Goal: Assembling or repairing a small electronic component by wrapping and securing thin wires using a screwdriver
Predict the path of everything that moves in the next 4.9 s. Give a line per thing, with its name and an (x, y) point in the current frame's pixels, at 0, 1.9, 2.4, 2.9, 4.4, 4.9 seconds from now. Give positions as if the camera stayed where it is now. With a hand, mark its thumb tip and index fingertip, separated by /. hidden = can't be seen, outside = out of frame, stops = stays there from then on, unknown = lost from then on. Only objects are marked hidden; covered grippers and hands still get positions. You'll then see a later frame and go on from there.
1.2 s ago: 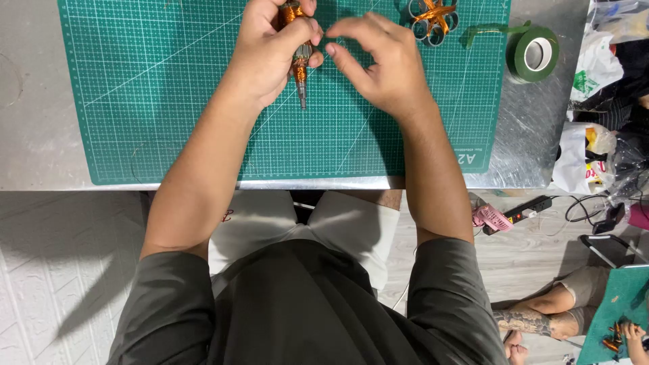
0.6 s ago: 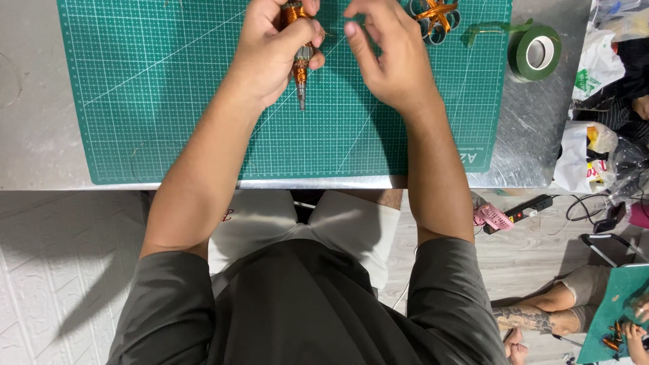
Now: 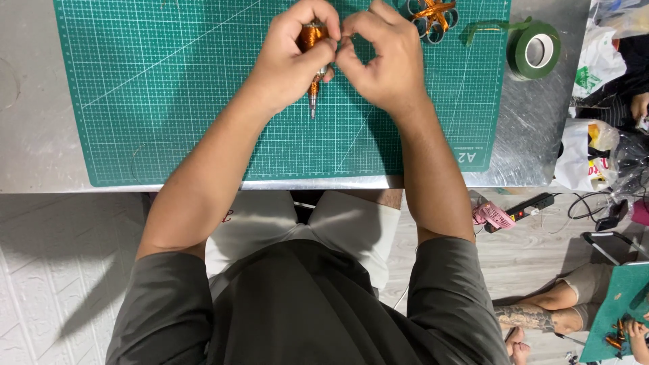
copper-wound motor armature: (314, 49) (301, 38) (305, 42) (308, 46) (299, 45) (304, 48)
left hand: (331, 48)/(336, 37) (315, 37)/(316, 16) (325, 37)/(325, 18) (333, 41)/(331, 23) (338, 28)/(331, 19) (343, 32)/(339, 24)

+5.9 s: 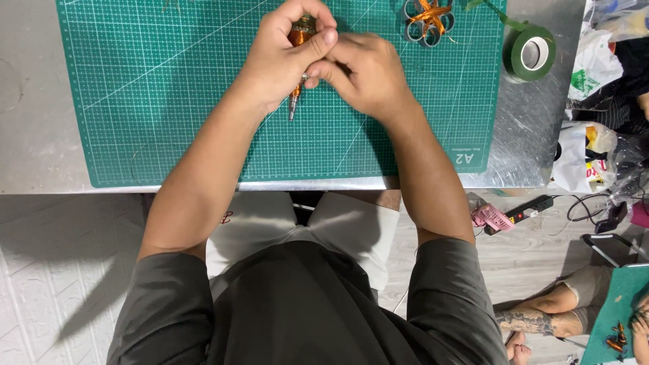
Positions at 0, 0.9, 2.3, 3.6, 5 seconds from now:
copper-wound motor armature: (300, 50) (298, 50) (270, 31) (304, 44) (301, 44)
left hand: (337, 31)/(331, 27) (336, 29)/(330, 27) outside/(294, 6) (320, 47)/(333, 20) (316, 55)/(325, 22)
right hand: (309, 70)/(317, 73) (310, 71)/(326, 70) (334, 41)/(341, 43) (339, 48)/(349, 47) (349, 46)/(357, 47)

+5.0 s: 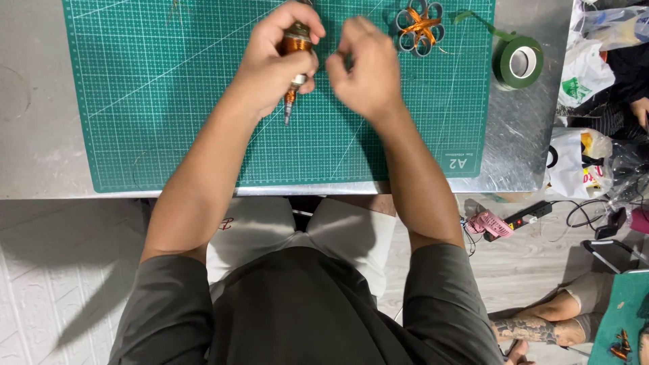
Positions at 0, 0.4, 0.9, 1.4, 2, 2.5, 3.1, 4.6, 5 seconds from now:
copper-wound motor armature: (296, 55) (233, 22) (216, 25) (215, 24) (218, 24) (211, 25) (170, 22) (278, 35) (288, 41)
left hand: (311, 64)/(319, 34) (258, 16)/(236, 15) (240, 15)/(212, 17) (238, 13)/(213, 20) (241, 14)/(222, 13) (231, 12)/(208, 12) (186, 4)/(161, 5) (303, 30)/(294, 15) (309, 20)/(304, 19)
right hand: (343, 56)/(350, 57) (265, 155)/(274, 128) (267, 152)/(260, 148) (366, 62)/(357, 66) (240, 201)/(240, 169) (243, 183)/(240, 184) (250, 188)/(243, 181) (324, 41)/(318, 31) (317, 44)/(315, 41)

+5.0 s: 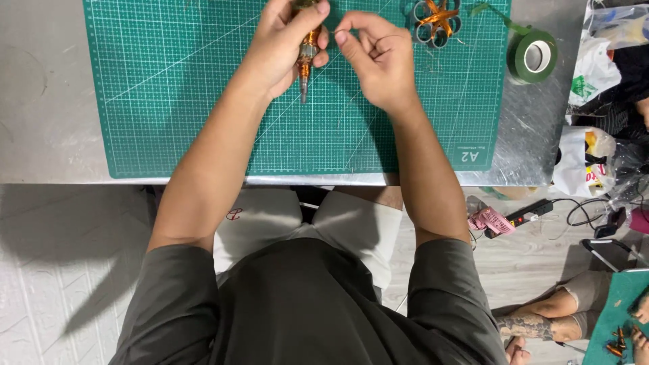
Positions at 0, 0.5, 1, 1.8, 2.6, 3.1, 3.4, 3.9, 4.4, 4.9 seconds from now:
thin copper wire strand: (353, 29) (363, 24) (351, 28) (353, 14) (342, 18) (338, 18) (339, 17) hidden hidden hidden
left hand: (329, 9)/(324, 7) (332, 34)/(329, 15) (346, 31)/(343, 40) (314, 10)/(319, 18) (317, 12)/(321, 13) (319, 7)/(326, 2) (321, 6)/(327, 7) (312, 3)/(307, 7) unknown
right hand: (337, 33)/(334, 30) (351, 26)/(350, 31) (353, 23)/(352, 39) (357, 24)/(371, 54) (347, 29)/(367, 56) (342, 33)/(361, 56) (341, 35)/(358, 56) (348, 28)/(362, 56) (387, 5)/(385, 32) (387, 17)/(371, 21)

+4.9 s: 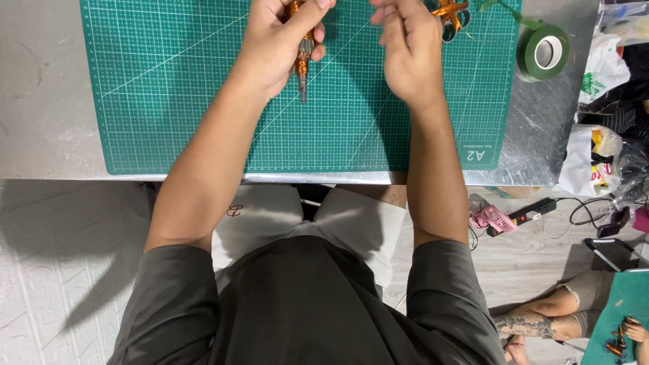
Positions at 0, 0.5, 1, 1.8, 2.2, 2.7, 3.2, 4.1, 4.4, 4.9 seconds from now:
copper-wound motor armature: (301, 24) (304, 29) (307, 33) (310, 39) (311, 40) (310, 40) (314, 39) (317, 39) (312, 33) (316, 37)
thin copper wire strand: hidden hidden (348, 7) (361, 27) (358, 27) (356, 23) (351, 26) (358, 24) (354, 18) (353, 25)
left hand: (329, 0)/(330, 2) (336, 7)/(333, 10) (341, 13)/(346, 19) (347, 23)/(351, 28) (348, 25)/(352, 30) (347, 22)/(351, 29) (343, 21)/(343, 28) (350, 27)/(345, 33) (342, 17)/(338, 25) (349, 26)/(344, 30)
right hand: (395, 9)/(378, 13) (398, 1)/(387, 27) (364, 20)/(354, 6) (387, 18)/(369, 25) (387, 16)/(354, 5) (361, 20)/(346, 20) (354, 27)/(355, 28) (364, 20)/(365, 27) (383, 28)/(371, 11) (358, 32)/(362, 55)

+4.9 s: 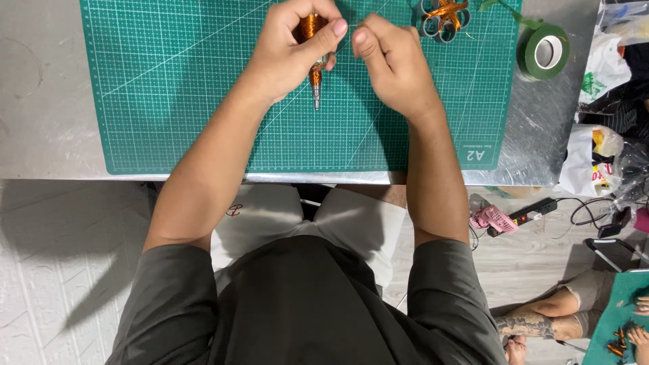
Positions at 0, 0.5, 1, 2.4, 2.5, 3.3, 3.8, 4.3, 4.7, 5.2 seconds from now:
thin copper wire strand: (352, 26) (355, 42) (357, 46) (348, 23) (349, 23) (350, 27) (348, 26) (352, 21) (351, 22) (346, 17)
left hand: (347, 27)/(342, 32) (354, 39)/(350, 44) (360, 46)/(351, 47) (343, 22)/(338, 26) (345, 24)/(340, 28) (350, 31)/(340, 37) (345, 26)/(338, 35) (342, 22)/(343, 32) (342, 23)/(340, 30) (340, 18)/(340, 26)
right hand: (356, 33)/(361, 56) (346, 46)/(366, 60) (353, 45)/(369, 56) (353, 28)/(353, 23) (355, 26)/(354, 25) (356, 26)/(350, 24) (355, 27)/(357, 25) (363, 22)/(356, 12) (361, 22)/(355, 10) (360, 32)/(352, 16)

